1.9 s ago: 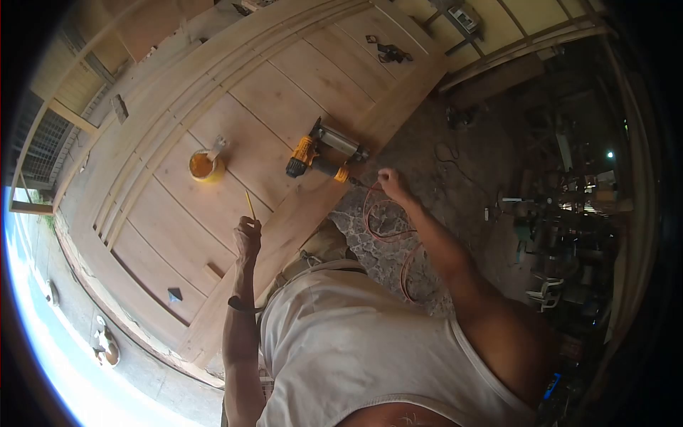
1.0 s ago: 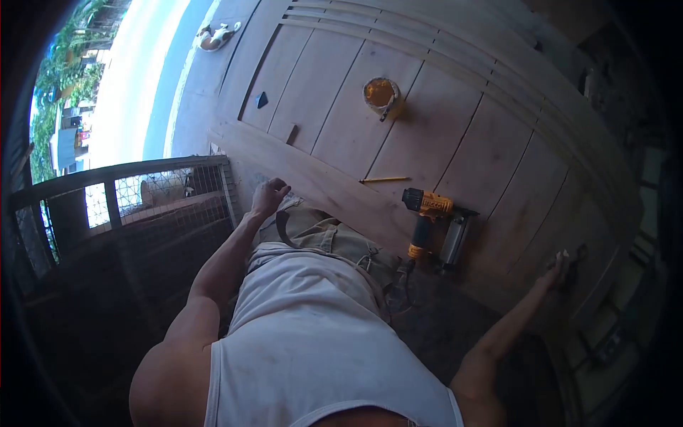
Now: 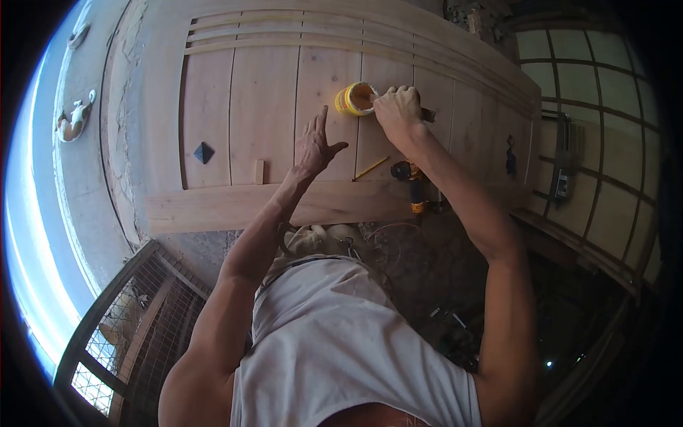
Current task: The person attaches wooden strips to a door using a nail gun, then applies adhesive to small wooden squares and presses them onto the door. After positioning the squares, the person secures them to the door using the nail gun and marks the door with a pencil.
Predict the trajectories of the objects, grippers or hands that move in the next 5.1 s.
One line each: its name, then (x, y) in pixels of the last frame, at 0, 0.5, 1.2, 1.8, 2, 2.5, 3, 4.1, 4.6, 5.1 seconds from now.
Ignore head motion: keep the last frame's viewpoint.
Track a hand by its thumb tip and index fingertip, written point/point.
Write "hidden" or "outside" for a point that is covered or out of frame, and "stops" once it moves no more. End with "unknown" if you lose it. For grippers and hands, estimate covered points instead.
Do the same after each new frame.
long glue spreader stick: (401, 107) (392, 102) (408, 115) (397, 142) (399, 136) (416, 88) (410, 139) (370, 186) (369, 186) (385, 192)
yellow adhesive tub: (355, 99) (361, 100) (363, 98) (362, 100) (362, 100) (372, 100) (359, 112) stops
left hand: (343, 142)/(321, 109) (375, 115)/(359, 82) (377, 113)/(362, 83) (336, 136)/(317, 105) (315, 170)/(298, 147) (384, 112)/(364, 83) (351, 126)/(330, 92) (302, 169)/(315, 153) (321, 168)/(331, 147) (328, 174)/(340, 153)
right hand: (389, 109)/(392, 105) (386, 100)/(386, 99) (399, 111)/(397, 107) (402, 159)/(402, 152) (406, 152)/(409, 143) (394, 89)/(392, 84) (418, 153)/(416, 143) (389, 203)/(379, 191) (380, 202)/(380, 184) (394, 209)/(394, 195)

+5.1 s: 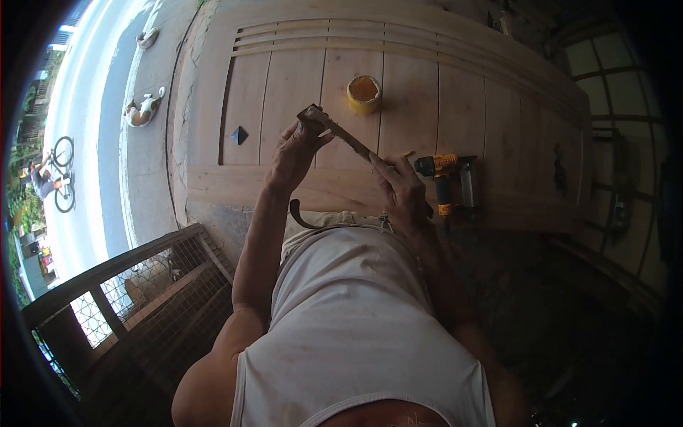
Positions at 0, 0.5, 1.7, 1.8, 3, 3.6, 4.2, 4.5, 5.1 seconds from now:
long glue spreader stick: (360, 147) (361, 154) (360, 133) (361, 134) (354, 152) (347, 155) (351, 146) (353, 152) (348, 155)
dark pyramid-shaped wooden square: (313, 118) (308, 120) (306, 124) (306, 124) (300, 120) (297, 125) (300, 128) (292, 124) (297, 123)
left hand: (300, 125)/(318, 111) (294, 129)/(312, 115) (287, 135)/(308, 121) (288, 134)/(309, 121) (287, 130)/(301, 117) (283, 135)/(298, 118) (285, 136)/(302, 121) (279, 132)/(294, 121) (282, 131)/(297, 122)
right hand: (378, 173)/(373, 153) (378, 170)/(371, 157) (374, 156)/(371, 137) (374, 157)/(371, 138) (370, 172)/(366, 157) (366, 174)/(360, 157) (365, 165)/(361, 146) (373, 171)/(366, 155) (368, 175)/(362, 157)

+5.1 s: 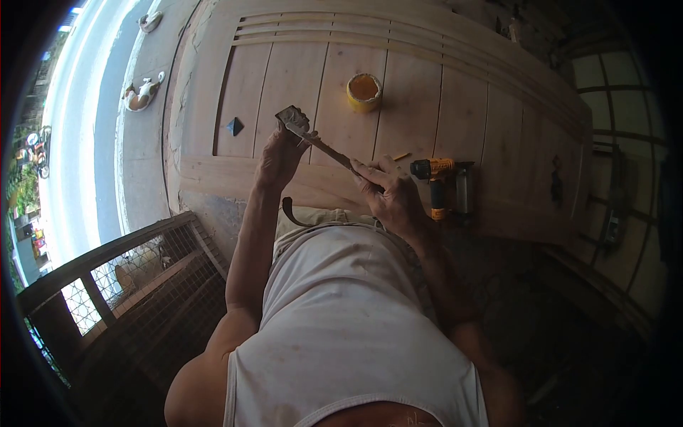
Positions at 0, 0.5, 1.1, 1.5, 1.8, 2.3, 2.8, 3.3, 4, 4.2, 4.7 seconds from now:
long glue spreader stick: (341, 159) (412, 92) (416, 96) (394, 114) (390, 121) (377, 134) (402, 109) (399, 86) stops
dark pyramid-shaped wooden square: (292, 120) (328, 101) (332, 101) (334, 89) (325, 87) (325, 93) (279, 103) (251, 128) (277, 112) (282, 120) (285, 127)
left hand: (276, 127)/(292, 119) (318, 104)/(332, 95) (322, 101)/(336, 97) (318, 93)/(338, 86) (308, 94)/(329, 83) (310, 98)/(328, 90) (264, 111)/(282, 100) (258, 131)/(246, 122) (278, 119)/(274, 103) (283, 127)/(280, 111) (286, 135)/(284, 118)
right hand: (362, 179)/(356, 161) (382, 86)/(384, 84) (398, 86)/(404, 85) (410, 125)/(407, 114) (406, 136)/(403, 124) (396, 144)/(393, 133) (412, 122)/(411, 114) (312, 109)/(311, 99) (277, 152)/(287, 151) stops

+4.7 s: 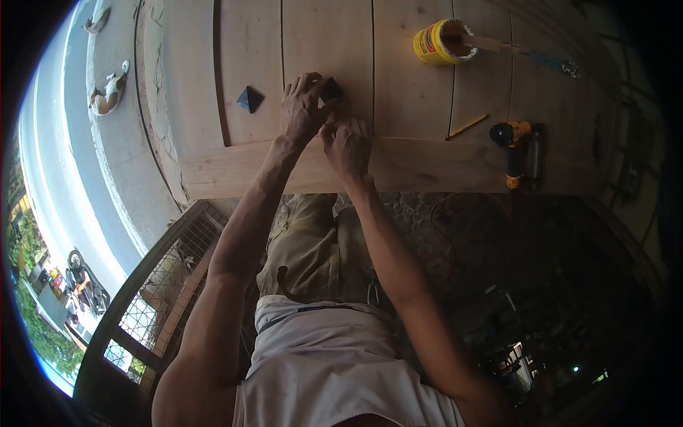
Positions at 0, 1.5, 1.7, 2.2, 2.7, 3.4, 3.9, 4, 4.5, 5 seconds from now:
yellow and black nail gun: (519, 148) (519, 148) (519, 148) (519, 148) (519, 148) (525, 142) (514, 171) (492, 187) (387, 111) (375, 97)
left hand: (337, 101)/(329, 78) (331, 109)/(321, 108) (336, 114)/(321, 106) (337, 120)/(321, 113) (254, 186)/(241, 177) (332, 136)/(289, 119) (346, 106)/(305, 85) (344, 103)/(307, 83) (335, 101)/(314, 86) (337, 102)/(315, 85)
right hand: (327, 127)/(336, 129) (329, 87)/(339, 86) (330, 88)/(340, 88) (332, 86)/(342, 83) (418, 215)/(426, 205) (508, 154)/(527, 146) (509, 187)/(512, 173) (490, 204)/(494, 189) (388, 143)/(392, 140) (378, 125)/(383, 123)

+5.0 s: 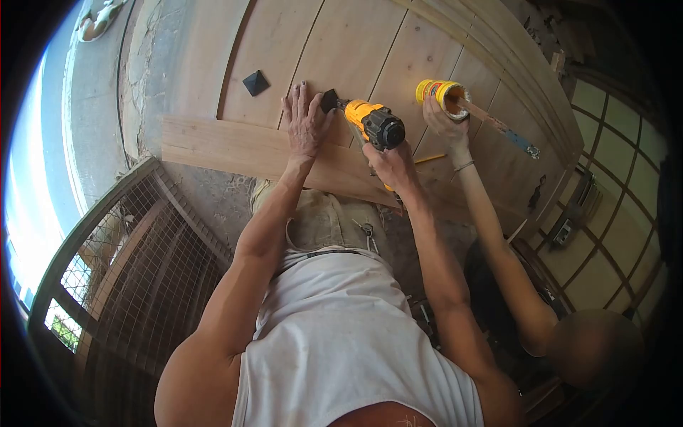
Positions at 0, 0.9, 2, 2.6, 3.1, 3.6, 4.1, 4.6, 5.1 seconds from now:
yellow and black nail gun: (375, 125) (394, 153) (380, 124) (368, 114) (367, 110) (328, 142) (329, 132) (322, 130) (455, 202)
left hand: (333, 111)/(321, 91) (325, 133)/(317, 118) (335, 109)/(322, 89) (333, 110)/(323, 92) (332, 110)/(323, 92) (329, 112)/(315, 89) unknown
right hand: (370, 146)/(372, 144) (385, 173)/(387, 168) (373, 145)/(373, 139) (363, 133)/(365, 127) (361, 128)/(364, 120) (339, 157)/(343, 140) (340, 147)/(343, 136) (337, 145)/(343, 135) (458, 207)/(452, 194)

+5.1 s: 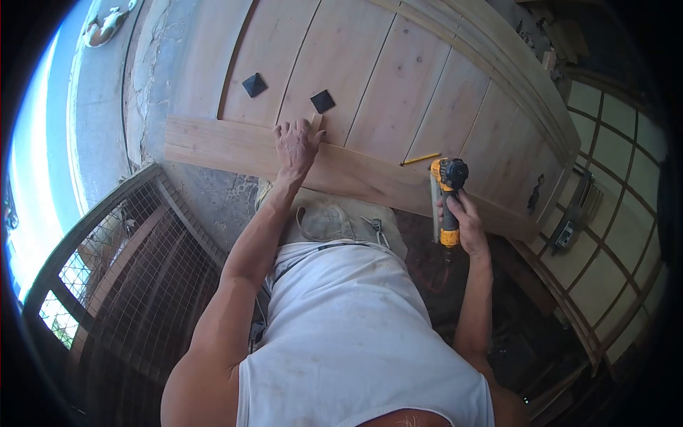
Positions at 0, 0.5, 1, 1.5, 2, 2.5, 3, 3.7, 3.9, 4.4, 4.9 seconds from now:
yellow and black nail gun: (447, 192) (501, 184) (498, 180) (496, 186) stops
small light wooden spacer block: (316, 124) (375, 134) (385, 151) (385, 151) (385, 151) (385, 151) (385, 151) (385, 151) (385, 151) (388, 147) (379, 144)
left hand: (323, 134)/(307, 124) (381, 139)/(368, 135) (378, 151)/(359, 144) (288, 122)/(267, 118) (289, 122)/(267, 117) (289, 122)/(267, 117) (288, 124)/(266, 118) (289, 122)/(269, 116) (289, 123)/(269, 118) (391, 156)/(382, 148) (382, 156)/(374, 150)
right hand: (451, 197)/(444, 185) (495, 192)/(509, 183) (491, 189)/(504, 181) (345, 113)/(339, 92) (340, 111)/(333, 97) (351, 98)/(349, 74) (354, 102)/(352, 74) (346, 163)/(342, 154) (423, 198)/(421, 194) (475, 223)/(471, 228) (462, 245)/(459, 246)

